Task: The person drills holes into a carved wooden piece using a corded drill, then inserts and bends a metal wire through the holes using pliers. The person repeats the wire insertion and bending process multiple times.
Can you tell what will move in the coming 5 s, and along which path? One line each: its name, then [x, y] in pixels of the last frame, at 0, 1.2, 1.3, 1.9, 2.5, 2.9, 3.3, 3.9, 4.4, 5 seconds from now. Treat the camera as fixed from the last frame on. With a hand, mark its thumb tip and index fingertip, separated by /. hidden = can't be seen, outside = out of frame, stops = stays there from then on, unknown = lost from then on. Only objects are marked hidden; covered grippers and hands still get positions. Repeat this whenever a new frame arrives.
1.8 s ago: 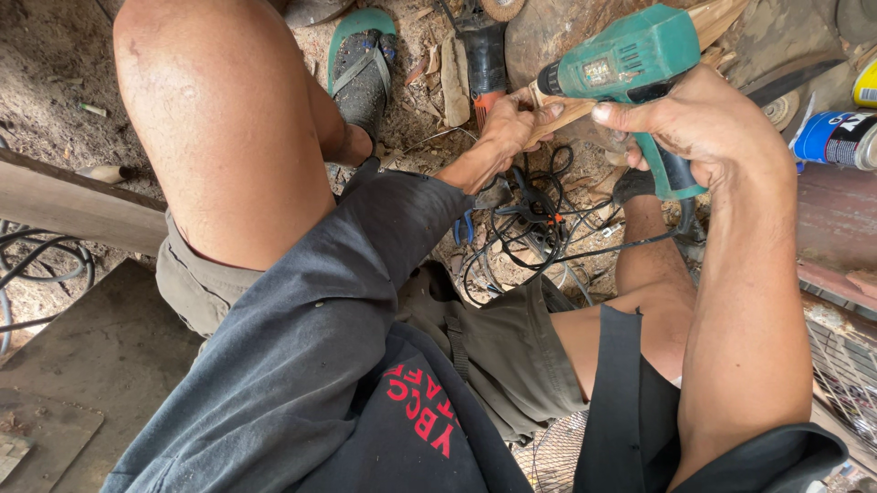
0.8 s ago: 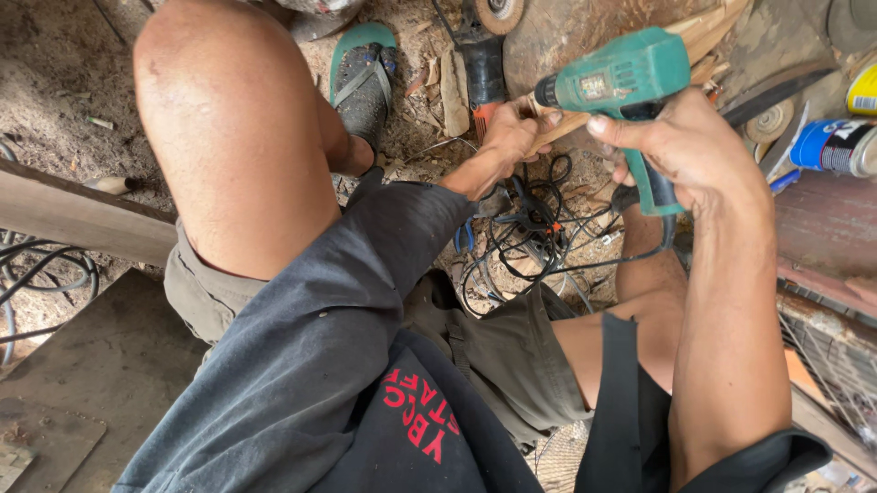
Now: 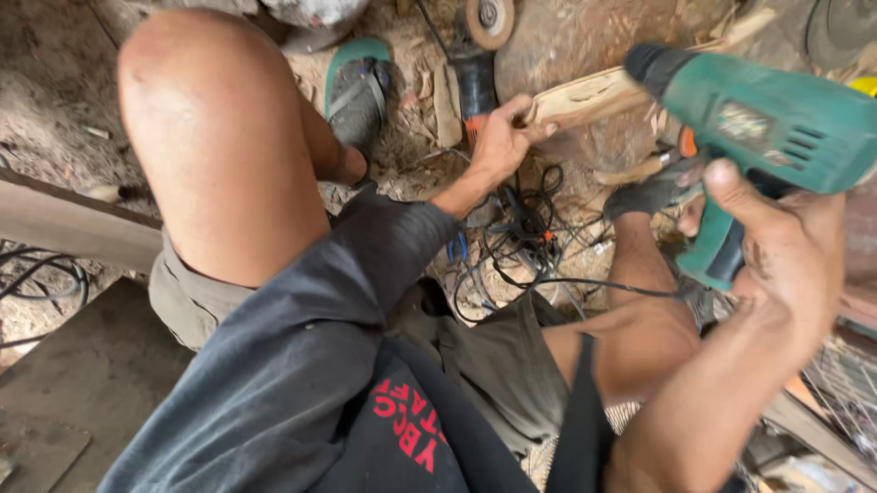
green corded drill: [751, 137] [681, 144] [673, 142] [658, 133] [652, 133] [639, 116] [635, 114] [625, 114] [619, 117] [669, 130]
carved wooden piece: [603, 93] [598, 79] [596, 83] [597, 80] [594, 83] [591, 74] [593, 71] [597, 69] [599, 70] [558, 113]
left hand: [558, 119]/[542, 105] [550, 123]/[527, 92] [549, 125]/[531, 100] [550, 124]/[537, 104] [552, 125]/[538, 102] [550, 125]/[539, 104] [549, 125]/[538, 104] [552, 128]/[542, 110] [553, 124]/[542, 114] [543, 132]/[535, 117]
right hand: [715, 163]/[741, 128] [649, 168]/[657, 144] [640, 164]/[648, 142] [628, 157]/[634, 135] [621, 154]/[633, 127] [605, 148]/[619, 121] [602, 145]/[614, 117] [591, 148]/[603, 125] [585, 149]/[599, 124] [628, 156]/[645, 124]

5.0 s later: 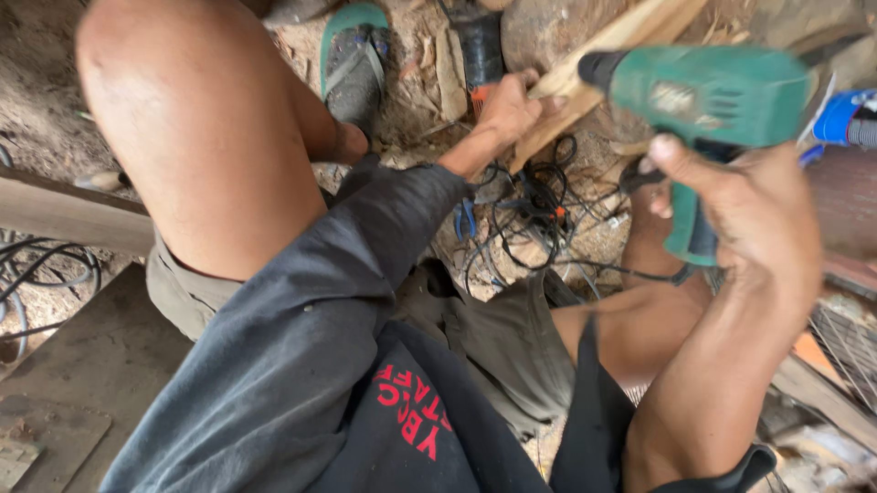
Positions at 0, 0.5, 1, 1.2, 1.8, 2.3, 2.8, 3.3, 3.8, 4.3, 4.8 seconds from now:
green corded drill: [702, 110] [740, 132] [684, 130] [676, 127] [665, 125] [651, 115] [643, 115] [644, 116] [650, 119] [653, 120] [701, 126]
carved wooden piece: [573, 82] [593, 102] [589, 78] [589, 75] [587, 75] [562, 123] [561, 126] [560, 128] [560, 123] [561, 127] [564, 109]
left hand: [557, 104]/[547, 87] [565, 127]/[542, 85] [556, 124]/[534, 89] [557, 126]/[534, 91] [558, 125]/[539, 99] [561, 121]/[540, 91] [563, 124]/[540, 96] [564, 121]/[540, 95] [562, 119]/[542, 91] [562, 124]/[539, 92] [545, 130]/[517, 98]
right hand: [653, 140]/[674, 101] [703, 153]/[721, 123] [650, 157]/[657, 127] [642, 156]/[649, 131] [631, 154]/[641, 130] [617, 149]/[630, 119] [610, 148]/[622, 121] [609, 149]/[622, 123] [613, 150]/[634, 113] [620, 156]/[633, 125] [665, 155]/[681, 125]

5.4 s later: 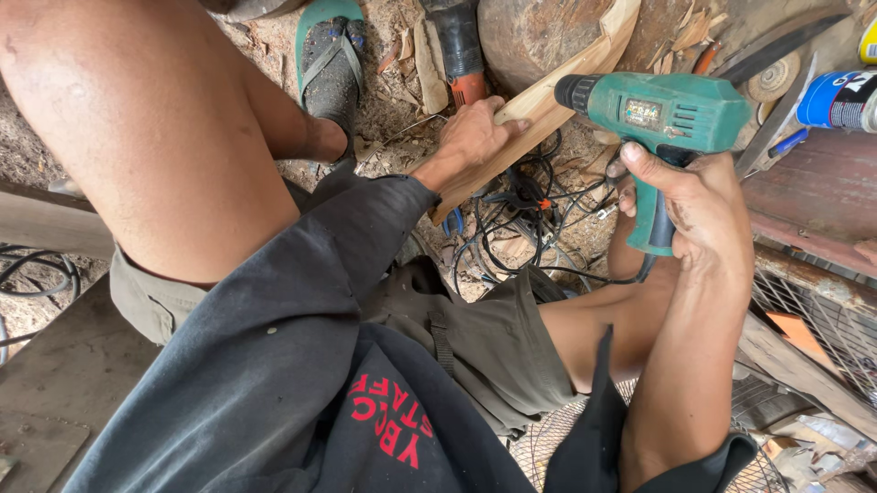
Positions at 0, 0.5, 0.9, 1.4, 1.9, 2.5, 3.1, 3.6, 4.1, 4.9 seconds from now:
green corded drill: [662, 122] [657, 126] [655, 122] [640, 107] [632, 110] [621, 117] [637, 123] [797, 129] [668, 72] [653, 37]
carved wooden piece: [543, 107] [542, 109] [541, 107] [538, 107] [540, 109] [536, 125] [545, 114] [580, 84] outside outside
left hand: [530, 128]/[506, 103] [530, 128]/[506, 101] [529, 126]/[507, 101] [531, 125]/[509, 104] [532, 125]/[511, 108] [538, 120]/[517, 99] [539, 113]/[521, 94] [540, 125]/[544, 92] outside outside
right hand: [627, 151]/[630, 128] [620, 153]/[626, 133] [620, 151]/[626, 129] [603, 142]/[613, 107] [595, 144]/[609, 112] [588, 150]/[601, 119] [600, 156]/[613, 135] [735, 156]/[802, 135] [637, 115]/[720, 72] [618, 83]/[697, 36]

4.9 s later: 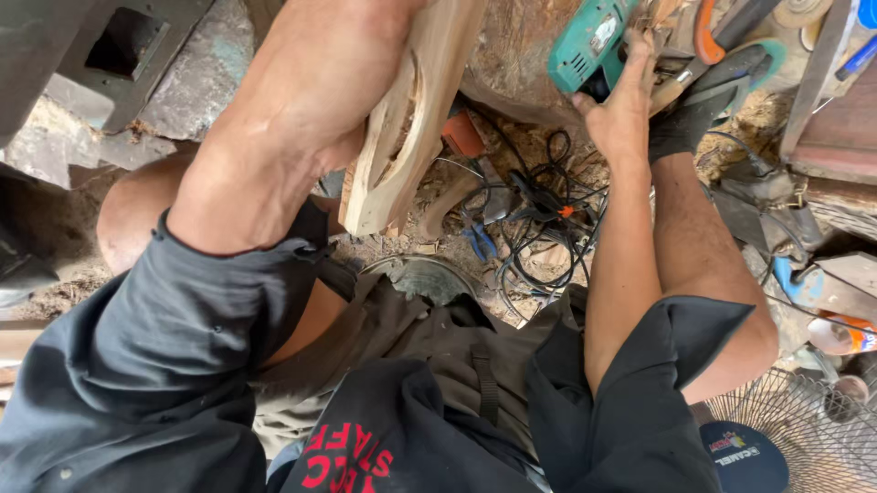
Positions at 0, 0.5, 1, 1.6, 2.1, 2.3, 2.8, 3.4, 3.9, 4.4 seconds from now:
green corded drill: [592, 41] [591, 35] [611, 27] [654, 134] [517, 211] [465, 224] [461, 213] [570, 133] [564, 190] [560, 230]
carved wooden piece: [428, 82] [430, 83] [494, 52] [511, 26] stops
left hand: outside/[421, 47] outside outside outside [533, 64]/[519, 62] [458, 60]/[446, 68] [436, 56]/[421, 76] [242, 149]/[276, 131] outside outside
right hand: [578, 90]/[633, 26] [572, 104]/[633, 39] [587, 86]/[637, 44] [618, 164]/[639, 138] [476, 237]/[532, 181] [441, 253]/[491, 193] [424, 256]/[436, 218] [514, 164]/[579, 125] [379, 202]/[391, 147] [402, 165]/[415, 104]

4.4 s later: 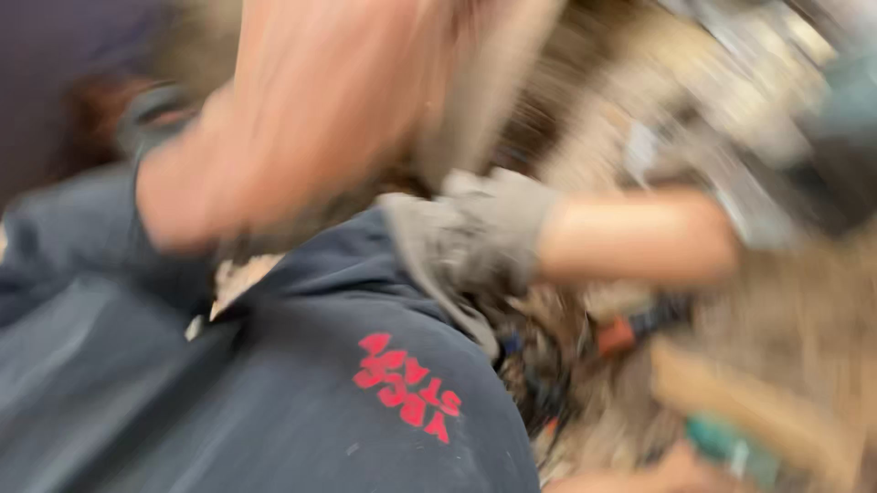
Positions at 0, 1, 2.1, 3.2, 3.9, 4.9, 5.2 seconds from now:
green corded drill: [733, 449] [859, 384] stops
carved wooden piece: [761, 411] [761, 411] [761, 411] outside outside outside [754, 491]
thin metal wire: hidden hidden [699, 324] outside hidden outside outside
left hand: [462, 30]/[456, 17] [761, 318]/[787, 317] [745, 341]/[782, 333] [856, 363]/[844, 345] outside outside outside
right hand: [710, 289]/[781, 289] [631, 288]/[648, 284] [687, 340]/[714, 315] outside/[849, 489] outside/[861, 411] outside outside

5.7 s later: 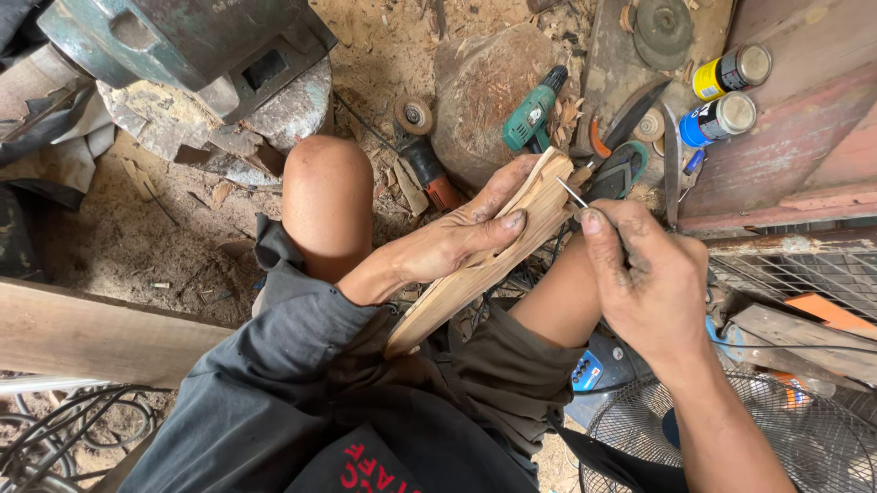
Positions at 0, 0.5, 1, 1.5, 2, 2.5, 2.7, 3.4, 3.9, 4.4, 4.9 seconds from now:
carved wooden piece: [485, 260] [474, 272] [463, 282] [459, 288] [451, 286] [458, 284] [459, 284] [464, 288] [492, 255] [511, 255] [526, 247]
thin metal wire: [575, 197] [564, 209] [782, 216] [739, 198] [563, 328] [733, 167] [533, 212] [527, 216] [549, 293] [555, 296] [561, 300]
left hand: [517, 217]/[536, 158] [520, 237]/[542, 174] [514, 242]/[534, 176] [511, 245]/[525, 186] [486, 233]/[498, 180] [494, 245]/[510, 193] [499, 244]/[515, 192] [502, 250]/[516, 198] [520, 258]/[525, 206] [536, 277]/[535, 246] [545, 277]/[544, 225]
right hand: [591, 215]/[594, 207] [599, 241]/[595, 222] [605, 237]/[597, 212] [579, 230]/[574, 224] [549, 218]/[525, 246] [560, 236]/[595, 242] [530, 223]/[563, 270] [534, 231]/[571, 260] [566, 223]/[581, 278] [573, 250]/[586, 273] [605, 240]/[606, 289]

